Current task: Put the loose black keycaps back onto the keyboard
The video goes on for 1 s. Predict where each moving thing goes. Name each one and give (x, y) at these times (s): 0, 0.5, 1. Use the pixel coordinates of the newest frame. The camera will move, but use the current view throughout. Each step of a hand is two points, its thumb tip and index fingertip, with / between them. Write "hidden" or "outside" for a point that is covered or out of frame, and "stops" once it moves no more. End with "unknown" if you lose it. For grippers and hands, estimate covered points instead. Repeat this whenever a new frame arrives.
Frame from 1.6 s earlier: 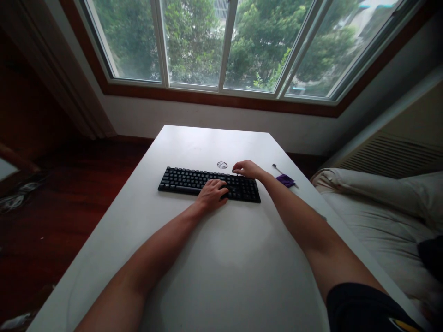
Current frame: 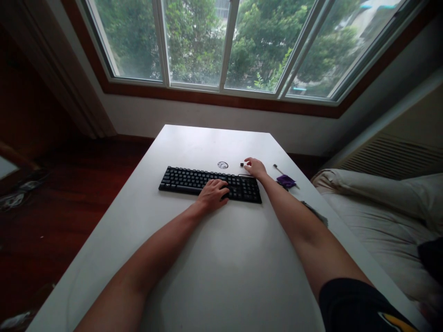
black keycap: (242, 165) (241, 166) (238, 173)
right hand: (246, 166)/(245, 162) (242, 169)/(240, 167) (241, 176)/(238, 175)

